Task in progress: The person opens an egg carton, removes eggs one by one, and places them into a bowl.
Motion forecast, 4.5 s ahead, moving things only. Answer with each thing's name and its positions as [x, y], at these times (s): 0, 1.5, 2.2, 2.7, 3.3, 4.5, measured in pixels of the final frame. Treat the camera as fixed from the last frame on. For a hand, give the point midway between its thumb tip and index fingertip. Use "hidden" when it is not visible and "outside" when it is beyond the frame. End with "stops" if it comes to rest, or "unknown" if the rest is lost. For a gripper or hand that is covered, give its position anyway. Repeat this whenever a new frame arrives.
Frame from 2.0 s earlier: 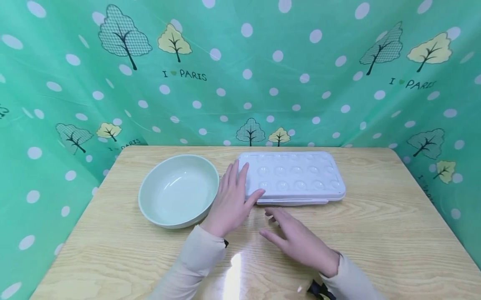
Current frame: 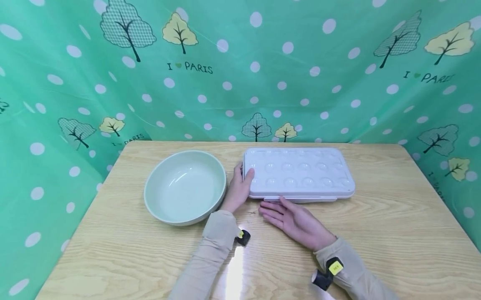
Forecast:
right hand: [272, 199] [272, 201] [287, 200] [299, 201] [311, 199] [316, 199]

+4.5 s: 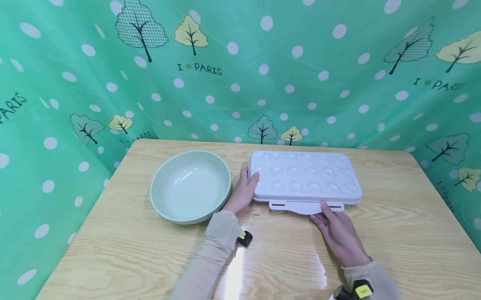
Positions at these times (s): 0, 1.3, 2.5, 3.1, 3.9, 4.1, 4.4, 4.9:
white plastic egg carton lid: [304, 175] [308, 170] [312, 142] [305, 132] [300, 127] [300, 127] [299, 129] [297, 130]
right hand: [321, 203] [327, 191] [333, 134] [325, 109] [315, 98] stops

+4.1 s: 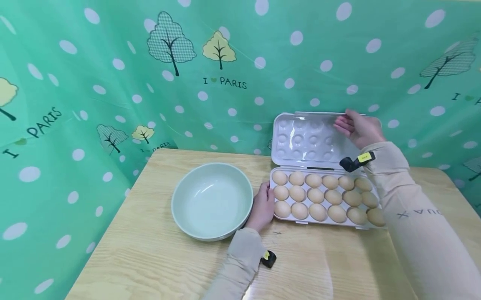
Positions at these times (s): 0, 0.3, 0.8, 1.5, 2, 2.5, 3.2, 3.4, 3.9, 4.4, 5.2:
left hand: [270, 185] [268, 186] [267, 186] [267, 186] [267, 185] [267, 184] [273, 184] [274, 190] [258, 189] stops
right hand: [342, 111] [340, 112] [340, 113] [350, 130] [352, 162] [339, 179] [320, 190] [312, 189] [293, 197] [289, 215] [292, 215]

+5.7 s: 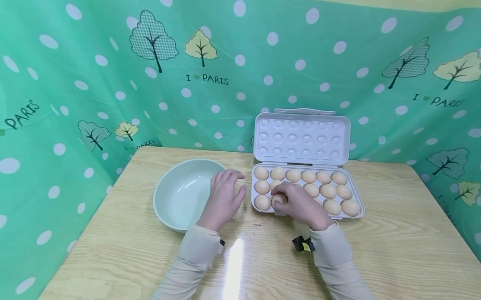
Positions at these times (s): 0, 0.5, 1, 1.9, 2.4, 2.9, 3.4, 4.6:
brown egg: [279, 201] [279, 202] [281, 192] [263, 190] [257, 189] [231, 176] [216, 182] [215, 203]
left hand: [242, 183] [241, 182] [242, 181] [263, 190] [258, 188] [234, 177] [218, 182] [214, 200]
right hand: [272, 202] [272, 205] [273, 194] [258, 186] [257, 186] [259, 188] [260, 194] [258, 205]

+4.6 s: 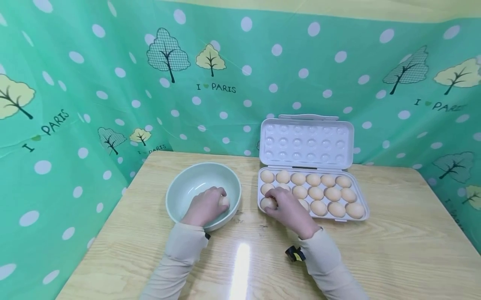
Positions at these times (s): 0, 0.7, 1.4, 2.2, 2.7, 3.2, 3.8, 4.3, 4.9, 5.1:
brown egg: [223, 202] [222, 206] [226, 212] stops
brown egg: [268, 204] [269, 203] [272, 199] [266, 193] [263, 195] [257, 194] [246, 186] [231, 182] [224, 185] [223, 184]
left hand: [222, 201] [222, 203] [221, 201] [246, 189] [258, 194] [257, 194] [245, 187] [230, 183] [222, 185] [221, 185]
right hand: [263, 206] [264, 203] [267, 199] [262, 195] [258, 196] [253, 194] [263, 187] [283, 184] [294, 187] [295, 188]

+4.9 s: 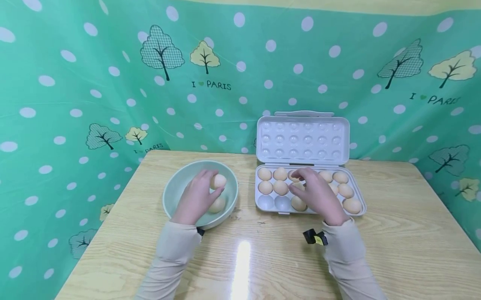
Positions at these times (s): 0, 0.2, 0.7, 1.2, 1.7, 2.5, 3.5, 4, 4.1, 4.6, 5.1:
brown egg: [219, 182] [218, 181] [221, 187] [223, 190] [224, 193] [223, 197] [222, 194] hidden hidden hidden hidden
brown egg: [297, 187] [297, 187] [297, 187] [295, 187] [294, 186] [295, 183] [287, 178] [277, 172] [273, 171] [253, 171] [245, 172]
left hand: [217, 182] [217, 181] [221, 187] [223, 191] [223, 192] [223, 195] [227, 185] [237, 182] [241, 180] [253, 170] [245, 174]
right hand: [289, 183] [290, 184] [291, 185] [291, 187] [291, 186] [293, 183] [285, 174] [273, 170] [271, 169] [251, 167] [242, 169]

